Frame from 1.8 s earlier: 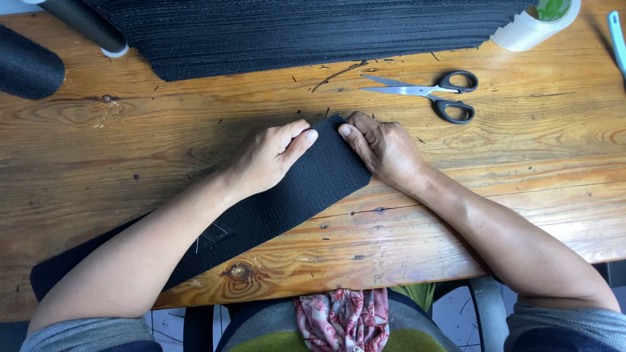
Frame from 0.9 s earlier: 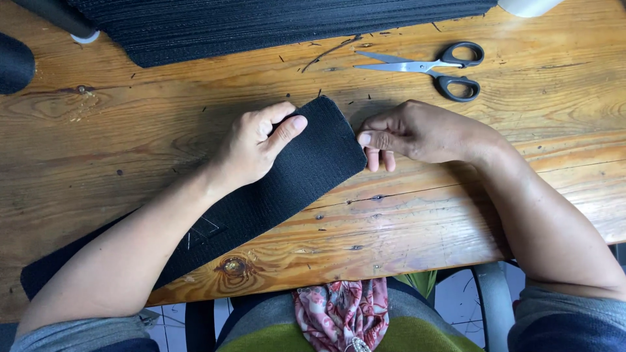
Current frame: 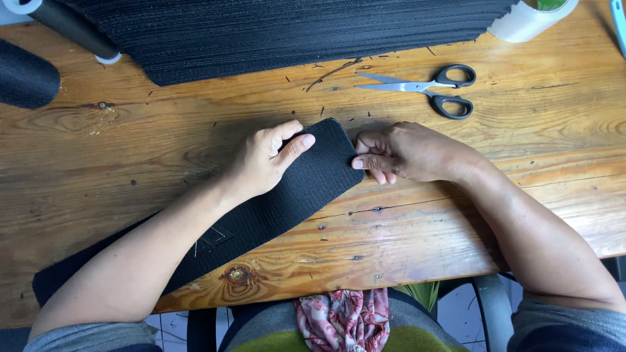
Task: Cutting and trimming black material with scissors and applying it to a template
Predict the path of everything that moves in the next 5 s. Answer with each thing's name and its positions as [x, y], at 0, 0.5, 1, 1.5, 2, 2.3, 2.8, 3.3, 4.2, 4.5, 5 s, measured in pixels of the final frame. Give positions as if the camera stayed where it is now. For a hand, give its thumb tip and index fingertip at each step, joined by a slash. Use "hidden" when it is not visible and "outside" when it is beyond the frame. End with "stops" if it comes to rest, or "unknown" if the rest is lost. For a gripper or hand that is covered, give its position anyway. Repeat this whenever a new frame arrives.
black-handled scissors: [421, 86] [421, 86] [421, 86] [421, 86] [412, 93] [384, 107] [376, 133] [364, 134] [356, 131] stops
left hand: [310, 138]/[301, 150] [316, 134]/[300, 153] [313, 135]/[297, 155] [315, 143]/[312, 144] [312, 142]/[313, 136] [311, 142]/[310, 132] [309, 141]/[309, 129] [300, 133]/[307, 120] [299, 135]/[300, 123] [298, 135]/[299, 123] [300, 132]/[300, 134]
right hand: [356, 167]/[366, 171] [353, 154]/[368, 166] [352, 153]/[370, 166] [449, 104]/[456, 80] [435, 107]/[441, 90] [414, 126]/[412, 107] [395, 173]/[401, 140] [378, 173]/[392, 135] [371, 170]/[383, 136] [370, 169]/[388, 133] [371, 165]/[383, 130]

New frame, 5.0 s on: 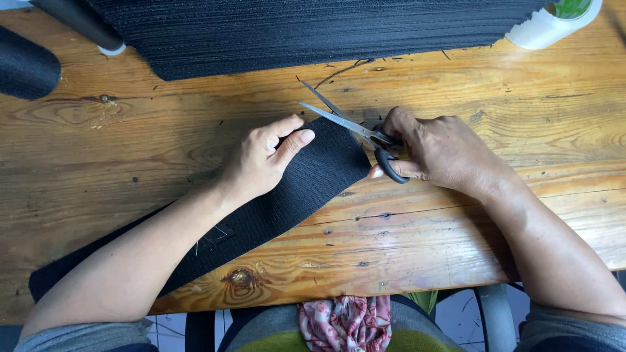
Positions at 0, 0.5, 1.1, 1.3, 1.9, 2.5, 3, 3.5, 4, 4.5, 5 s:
left hand: [310, 134]/[309, 136] [308, 134]/[305, 141] [311, 134]/[306, 146] [309, 134]/[304, 147] [311, 137]/[311, 139] [310, 136]/[313, 141] [311, 137]/[312, 141] [314, 141]/[310, 142] [315, 144]/[314, 140] stops
right hand: [380, 170]/[394, 134] [382, 169]/[396, 133] [382, 170]/[397, 133] [384, 170]/[399, 132] [386, 168]/[397, 126] [390, 167]/[399, 129] [388, 168]/[398, 130] [394, 168]/[402, 129] [390, 169]/[405, 125] [392, 169]/[410, 127] [385, 178]/[408, 129]

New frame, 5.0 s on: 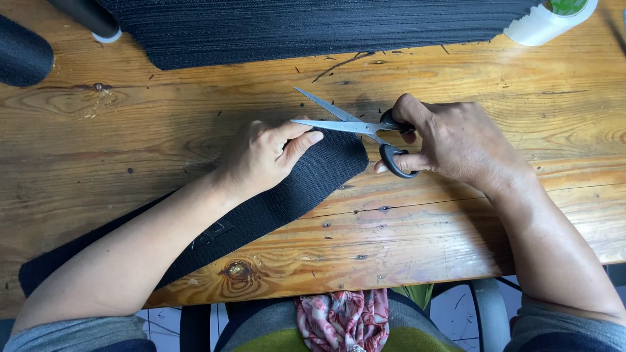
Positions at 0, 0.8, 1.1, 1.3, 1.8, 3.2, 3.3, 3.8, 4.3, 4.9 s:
black-handled scissors: [369, 128] [376, 127] [412, 96] [401, 115] [385, 130] [382, 128] [402, 109] [465, 79] [501, 81] [501, 81]
black and white template strip with logo cutout: [210, 229] [211, 229] [212, 228] [212, 227] [211, 230] [212, 228] [212, 229] [212, 228] [229, 222] [297, 154]
left hand: [315, 138]/[315, 131] [319, 139]/[316, 134] [317, 133]/[313, 131] [317, 135]/[313, 128] [317, 137]/[316, 127] [318, 136]/[309, 140] [318, 136]/[309, 139] [317, 131]/[308, 135] [359, 136]/[344, 138] [336, 133]/[340, 96]
right hand: [383, 171]/[407, 122] [399, 153]/[418, 124] [429, 138]/[449, 98] [422, 152]/[431, 117] [407, 170]/[418, 131] [407, 156]/[424, 132] [416, 140]/[427, 117] [490, 113]/[503, 59] [359, 153]/[369, 157] [440, 95]/[461, 109]

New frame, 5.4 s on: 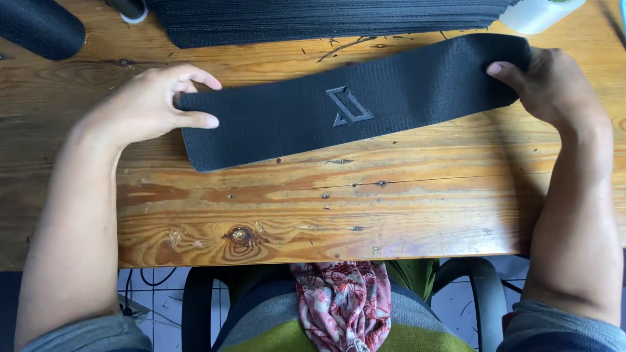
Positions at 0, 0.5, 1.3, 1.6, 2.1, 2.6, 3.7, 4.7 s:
black and white template strip with logo cutout: [349, 106] [334, 83] [314, 71] [307, 77] [300, 76] [315, 85] [314, 64] [322, 65]
plain black fabric strip: hidden hidden hidden [290, 60] [291, 53] [303, 62] [289, 36] [289, 47]
left hand: [215, 124]/[219, 91] [175, 83]/[152, 90] [128, 56]/[106, 56] [120, 54]/[118, 42] [111, 48]/[105, 55] [122, 48]/[121, 73] [127, 45]/[129, 69] [132, 50]/[135, 69]
right hand: [491, 65]/[512, 85] [488, 63]/[481, 65] [484, 78]/[482, 76] [474, 87]/[467, 87] [491, 63]/[475, 69] [504, 49]/[490, 61] [509, 42]/[471, 34] [510, 53]/[490, 54]

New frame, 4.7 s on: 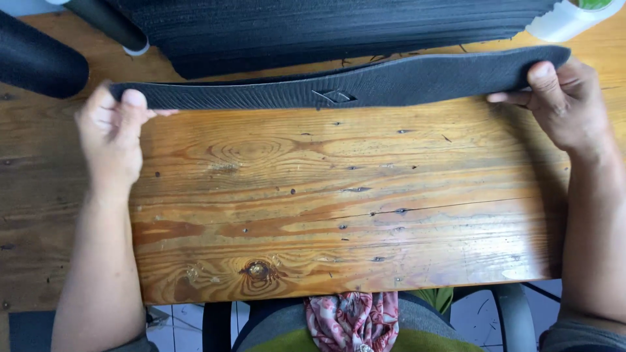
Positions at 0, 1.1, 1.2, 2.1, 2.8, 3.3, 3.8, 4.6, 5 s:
black and white template strip with logo cutout: [334, 93] [331, 167] [331, 168] [315, 193] [347, 205] [333, 198] [323, 202] [309, 196] [287, 202]
plain black fabric strip: [298, 76] [328, 122] [328, 123] [310, 144] [318, 141] [313, 146] [292, 155] [276, 157] [274, 158]
left hand: [136, 92]/[140, 108] [175, 180]/[188, 142] [173, 178]/[188, 146] [167, 185]/[175, 127] [362, 198]/[376, 133] [353, 181]/[370, 137] [338, 189]/[345, 145] [350, 187]/[366, 140] [351, 187]/[367, 140]
right hand: [540, 69]/[516, 68] [514, 119]/[476, 111] [514, 119]/[475, 111] [465, 150]/[456, 129] [462, 150]/[453, 129] [455, 169]/[451, 126] [437, 182]/[426, 136] [416, 184]/[413, 141] [439, 162]/[436, 132]

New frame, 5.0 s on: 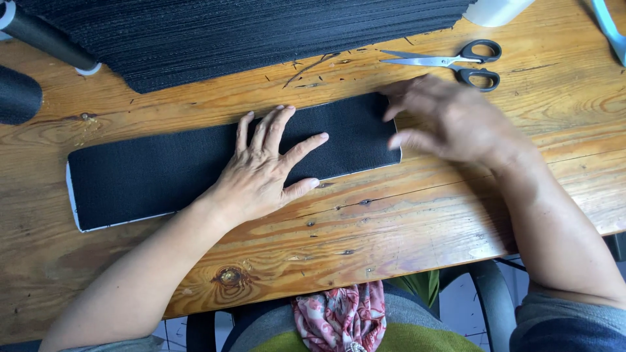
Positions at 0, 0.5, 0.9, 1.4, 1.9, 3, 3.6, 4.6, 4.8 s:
plain black fabric strip: [235, 160] [233, 160] [231, 161] [227, 163] [226, 159] [268, 49] [400, 12] [289, 180] [289, 169]
light blue brush: [608, 27] [575, 48] [564, 54] [438, 63] [482, 86] [485, 131] stops
left hand: [316, 182]/[325, 134] [317, 181]/[326, 133] [316, 182]/[326, 134] [314, 180]/[312, 136] [320, 183]/[326, 132] [211, 6]/[214, 17] [231, 208]/[230, 194] [240, 133]/[254, 124] [236, 131]/[256, 121]
right hand: [393, 148]/[388, 120] [569, 15]/outside [559, 38]/[570, 35] [468, 36]/[458, 40] [495, 21]/[498, 35] [322, 175]/[306, 4] outside [283, 122]/[309, 135] [287, 120]/[311, 139]

